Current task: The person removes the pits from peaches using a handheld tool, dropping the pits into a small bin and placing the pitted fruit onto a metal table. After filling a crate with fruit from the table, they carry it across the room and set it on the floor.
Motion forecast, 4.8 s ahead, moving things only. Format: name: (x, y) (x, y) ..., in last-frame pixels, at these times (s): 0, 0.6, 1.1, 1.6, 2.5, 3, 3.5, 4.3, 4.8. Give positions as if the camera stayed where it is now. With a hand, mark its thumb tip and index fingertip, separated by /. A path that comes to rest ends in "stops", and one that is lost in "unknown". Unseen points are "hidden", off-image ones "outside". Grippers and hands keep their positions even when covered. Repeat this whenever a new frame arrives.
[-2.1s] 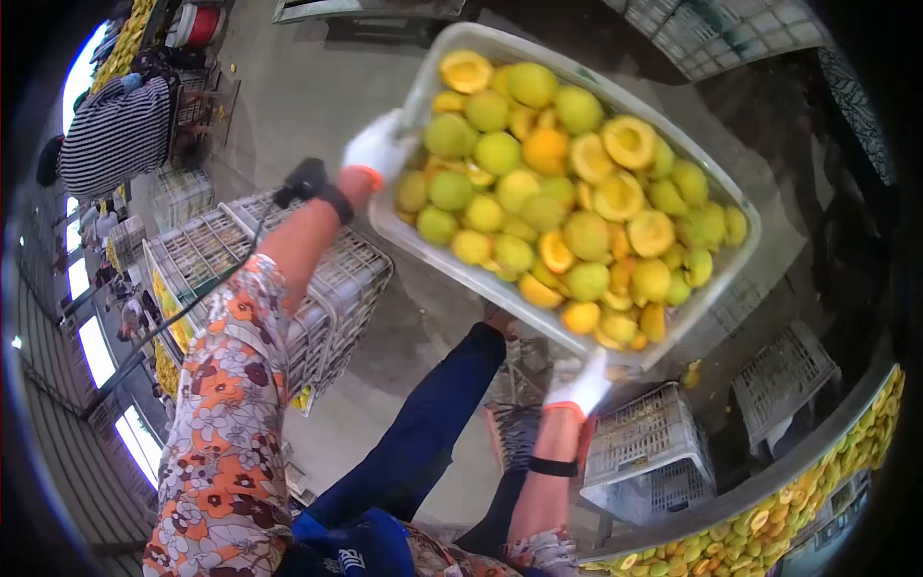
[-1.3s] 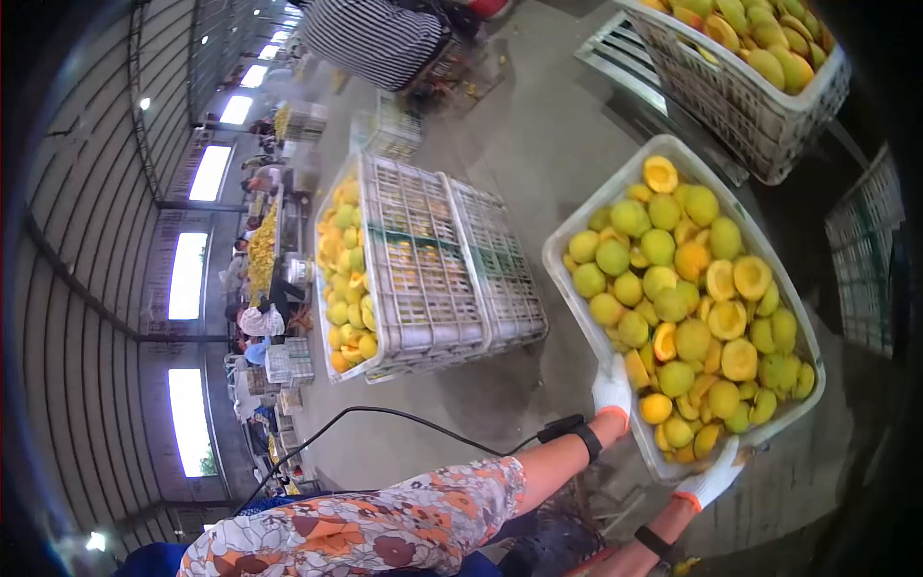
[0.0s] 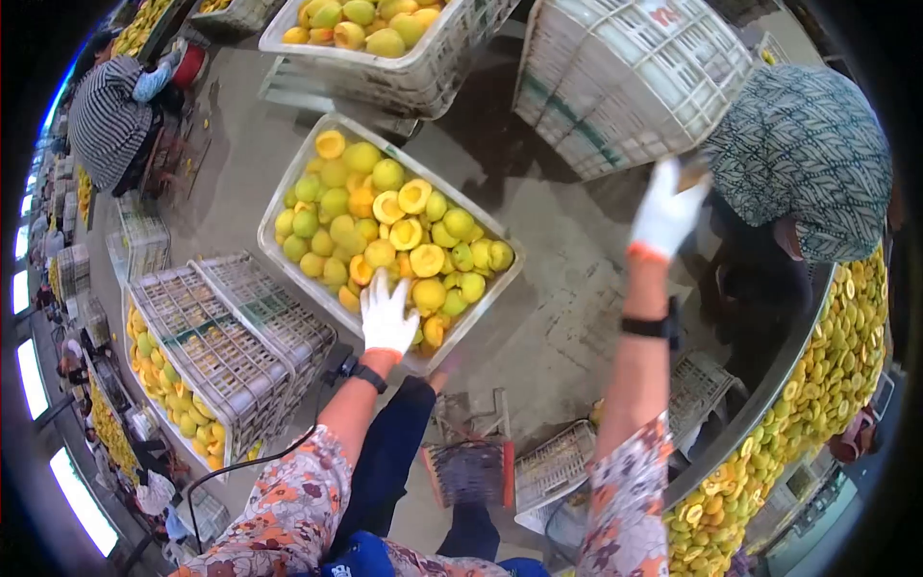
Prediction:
empty white plastic crate: (627, 84) (622, 176) (686, 351) (608, 407) (643, 385) stops
wooden-handled pitting tool: (694, 175) (715, 280) (707, 481) (563, 493) (546, 558) (552, 528) (558, 524) (567, 522) (563, 531)
orange-yellow peach half: hidden hidden hidden hidden (606, 428) (606, 428) hidden hidden (582, 309)
left hand: (412, 312)/(403, 278) (393, 323)/(394, 291) (456, 386)/(457, 359) (559, 425)/(557, 400) (600, 493)/(597, 482) (611, 437)/(609, 432) (588, 439)/(585, 428) (644, 448)/(654, 441) (603, 315)/(595, 318)
right hand: (666, 162)/(688, 158) (691, 264)/(704, 257) (705, 469)/(717, 456) (547, 500)/(576, 486) (542, 563)/(545, 552) (551, 531)/(547, 525) (560, 526)/(557, 520) (564, 524)/(573, 519) (558, 533)/(568, 528)

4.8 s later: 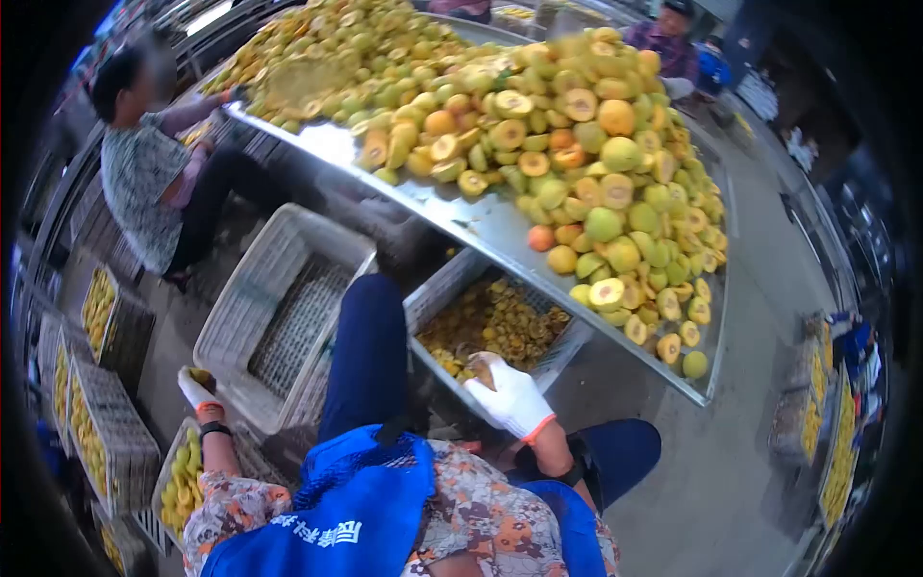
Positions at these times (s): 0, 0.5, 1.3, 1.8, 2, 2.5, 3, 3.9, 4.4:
empty white plastic crate: (286, 317) (298, 296) (292, 300) stops
wooden-handled pitting tool: (479, 371) (461, 363) (502, 344) (562, 366) (543, 369) (450, 364) (428, 351) (406, 347) (481, 344)
orange-yellow peach half: (202, 379) (231, 367) (480, 318) (321, 262) (256, 322) (282, 451) (181, 487) hidden hidden
left hand: (181, 367)/(193, 371) (211, 362)/(218, 364) (464, 282)/(501, 298) (308, 245)/(346, 252) (232, 308)/(272, 310) (256, 437)/(278, 440) (176, 479)/(179, 485) (201, 480)/(189, 477) (219, 374)/(197, 354)
right hand: (470, 383)/(480, 358) (451, 374)/(466, 358) (490, 364)/(505, 338) (551, 384)/(565, 362) (536, 387)/(534, 374) (448, 373)/(448, 373) (421, 360)/(430, 359) (399, 362)/(413, 354) (475, 357)/(474, 350)

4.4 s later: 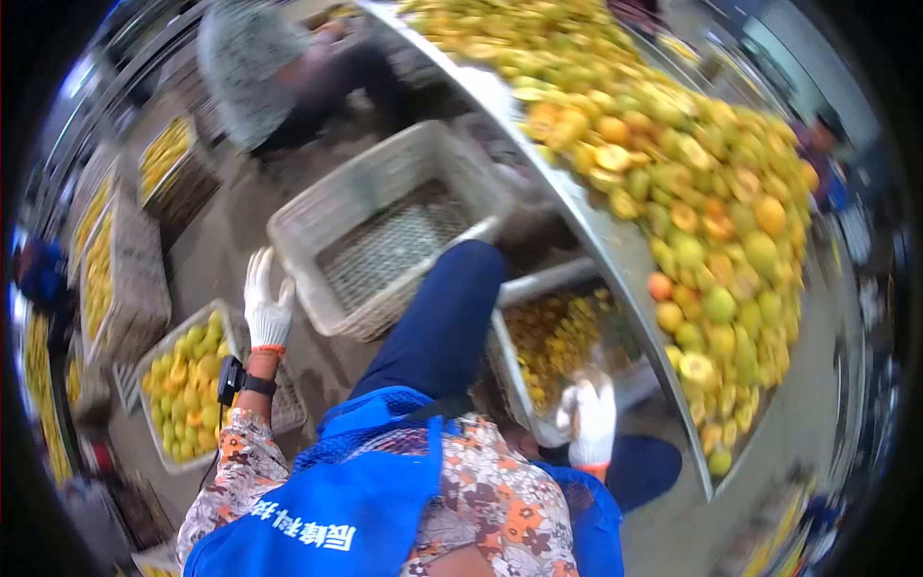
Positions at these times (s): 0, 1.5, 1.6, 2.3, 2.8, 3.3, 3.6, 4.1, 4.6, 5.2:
empty white plastic crate: (389, 231) (451, 226) (476, 246) stops
wooden-handled pitting tool: (591, 372) (620, 396) (623, 399) (631, 428) (648, 369) (618, 374) (592, 381) (612, 379) (609, 380) (605, 386)
yellow-green peach half: hidden hidden hidden (717, 236) (637, 331) (615, 348) (585, 358) (610, 345) (608, 348) (604, 371)
left hand: (288, 281)/(270, 251) (434, 261)/(441, 251) (488, 211)/(497, 199) (713, 253)/(720, 226) (647, 283)/(655, 303) (638, 306)/(629, 328) (615, 341)/(608, 336) (620, 350)/(626, 329) (620, 348)/(615, 342) (618, 354)/(609, 359)
right hand: (583, 382)/(581, 374) (613, 408)/(608, 401) (616, 412)/(610, 404) (627, 439)/(623, 428) (635, 386)/(645, 372) (598, 398)/(605, 381) (583, 400)/(583, 394) (612, 387)/(602, 397) (604, 390)/(597, 394) (603, 396)/(594, 409)

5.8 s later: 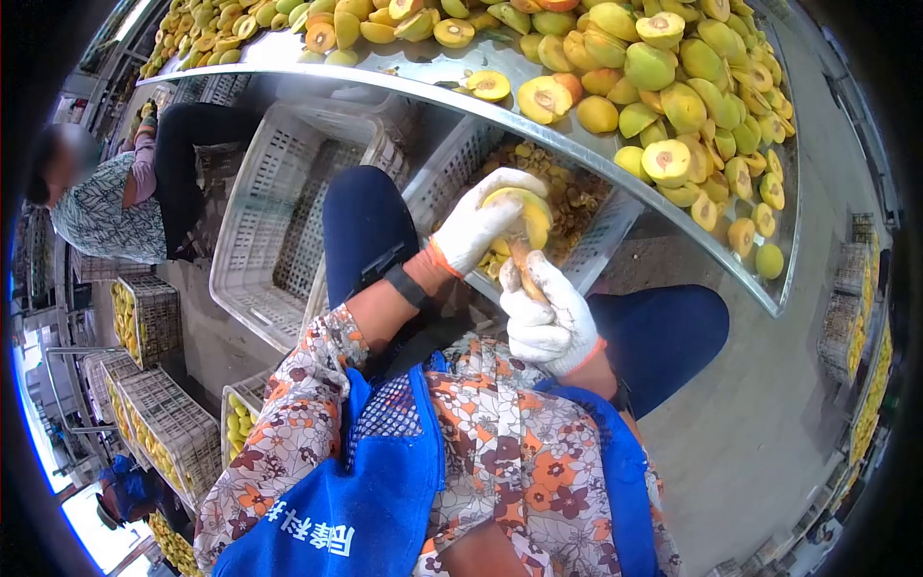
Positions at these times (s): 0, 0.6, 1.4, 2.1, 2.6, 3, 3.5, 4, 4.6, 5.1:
wooden-handled pitting tool: (524, 265) (509, 269) (547, 242) (538, 245) (524, 258) (542, 249) (545, 260) (532, 254) (536, 221) (558, 250)
yellow-green peach half: (522, 216) (492, 173) hidden hidden hidden hidden hidden hidden hidden hidden
small yellow peach half: (487, 85) (487, 85) (501, 69) (524, 198) (523, 217) (548, 219) (545, 218) (522, 189) (439, 136) (310, 120)
left hand: (521, 202)/(539, 189) (460, 133)/(504, 141) (506, 81)/(496, 63) (510, 147)/(542, 191) (523, 158)/(534, 220) (546, 182)/(562, 211) (546, 175)/(563, 217) (497, 146)/(542, 172) (405, 97)/(458, 117) (328, 100)/(317, 87)
right hand: (537, 259)/(518, 277) (530, 267)/(506, 292) (538, 266)/(538, 274) (525, 281)/(523, 258) (511, 299)/(508, 279) (545, 266)/(525, 267) (559, 259)/(540, 280) (549, 252)/(523, 278) (534, 251)/(528, 250) (546, 276)/(549, 264)

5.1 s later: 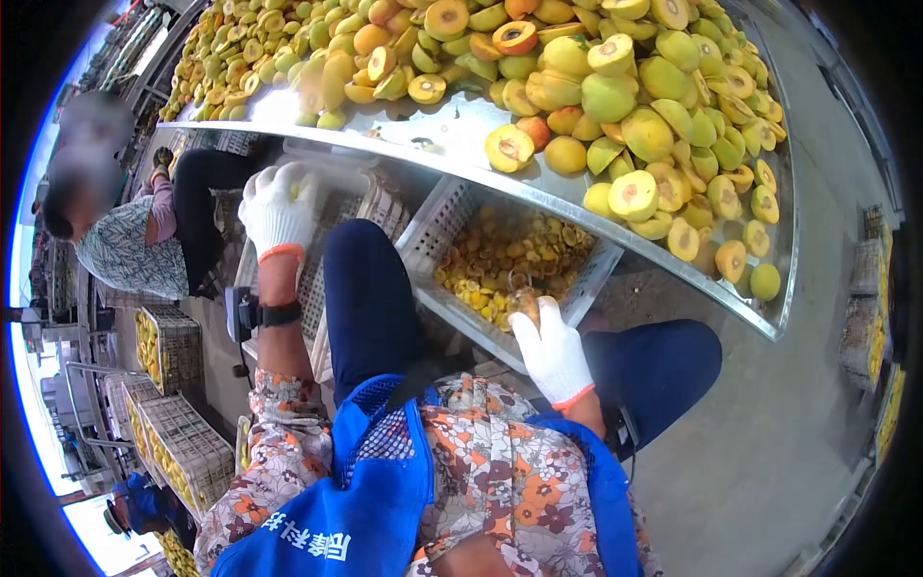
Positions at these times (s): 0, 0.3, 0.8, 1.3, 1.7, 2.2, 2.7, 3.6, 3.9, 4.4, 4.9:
wooden-handled pitting tool: (525, 296) (516, 296) (525, 281) (504, 294) (504, 304) (519, 292) (506, 318) (493, 297) (488, 308) (532, 274) (510, 281)
small yellow peach half: (296, 188) (307, 231) hidden hidden hidden hidden hidden hidden hidden hidden hidden
large yellow peach half: (509, 147) (508, 145) (483, 221) (490, 263) (501, 260) (516, 244) (524, 270) (442, 214) (387, 216) (314, 221) (314, 221)
small yellow-green peach half: hidden hidden hidden hidden hidden hidden hidden hidden hidden (448, 162) (472, 255)
left hand: (310, 168)/(302, 156) (498, 151)/(490, 110) (484, 226)/(503, 195) (464, 226)/(500, 241) (480, 241)/(500, 259) (502, 245)/(517, 225) (507, 248)/(524, 260) (391, 186)/(428, 188) (357, 146)/(340, 125) (439, 175)/(451, 137) (450, 206)/(484, 190)
right hand: (513, 322)/(519, 309) (508, 331)/(508, 316) (508, 324)/(506, 302) (498, 335)/(487, 313) (494, 347)/(486, 325) (509, 311)/(505, 311) (518, 321)/(498, 339) (502, 313)/(486, 335) (491, 327)/(496, 339) (525, 300)/(521, 308) (488, 334)/(491, 302)

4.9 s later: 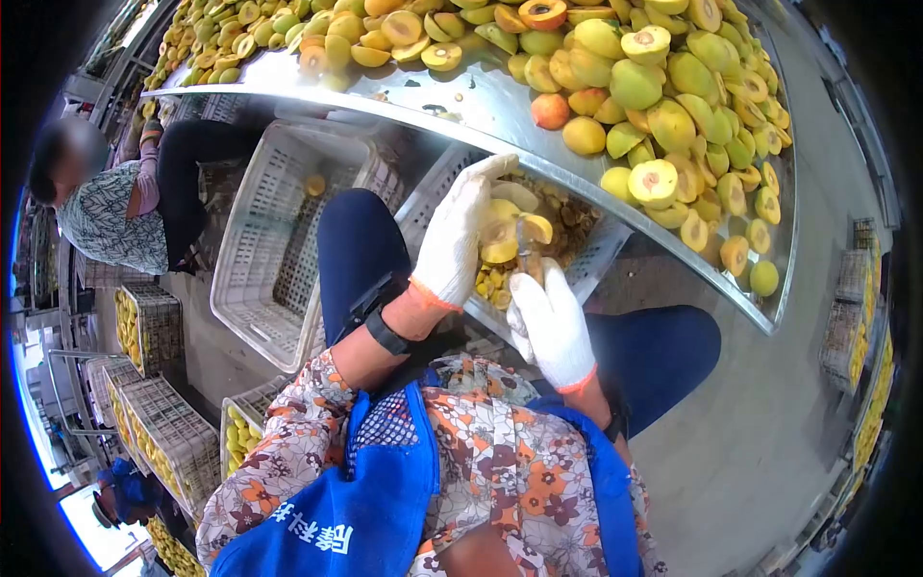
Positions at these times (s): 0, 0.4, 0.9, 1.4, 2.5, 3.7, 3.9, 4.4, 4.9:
wooden-handled pitting tool: (529, 260) (516, 268) (516, 281) (523, 296) (494, 260) (527, 260) (528, 258) (509, 270) (519, 282)
small yellow-green peach half: (499, 231) (511, 236) (515, 243) (528, 252) (491, 218) hidden hidden hidden hidden
round yellow peach half: (441, 56) (441, 56) (441, 56) (441, 56) (441, 56) (468, 107) (489, 207) (498, 233) (513, 243)
left hand: (482, 177)/(514, 163) (493, 189)/(523, 181) (506, 194)/(527, 195) (529, 210)/(546, 208) (474, 160)/(500, 159) (482, 130)/(477, 83) (490, 208)/(509, 175) (482, 200)/(512, 211) (505, 221)/(526, 227)
right hand: (505, 314)/(508, 281) (506, 314)/(497, 285) (505, 305)/(497, 292) (533, 298)/(515, 321) (511, 278)/(488, 304) (514, 290)/(511, 286) (505, 311)/(505, 279) (498, 314)/(488, 286) (503, 317)/(499, 286)

